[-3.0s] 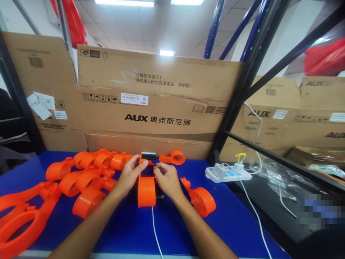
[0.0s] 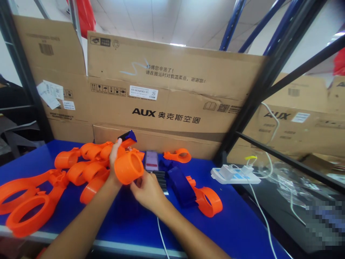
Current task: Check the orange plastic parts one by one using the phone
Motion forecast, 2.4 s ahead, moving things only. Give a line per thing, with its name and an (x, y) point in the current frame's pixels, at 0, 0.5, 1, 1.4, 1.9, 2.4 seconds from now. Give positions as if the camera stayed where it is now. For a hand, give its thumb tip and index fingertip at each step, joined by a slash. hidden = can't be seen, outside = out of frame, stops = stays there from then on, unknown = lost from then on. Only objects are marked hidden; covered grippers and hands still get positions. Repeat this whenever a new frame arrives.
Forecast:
right hand: (132, 181)/(132, 181) (155, 163)/(151, 160) (161, 162)/(163, 149) (156, 162)/(160, 148) (159, 163)/(160, 150) (160, 165)/(160, 151)

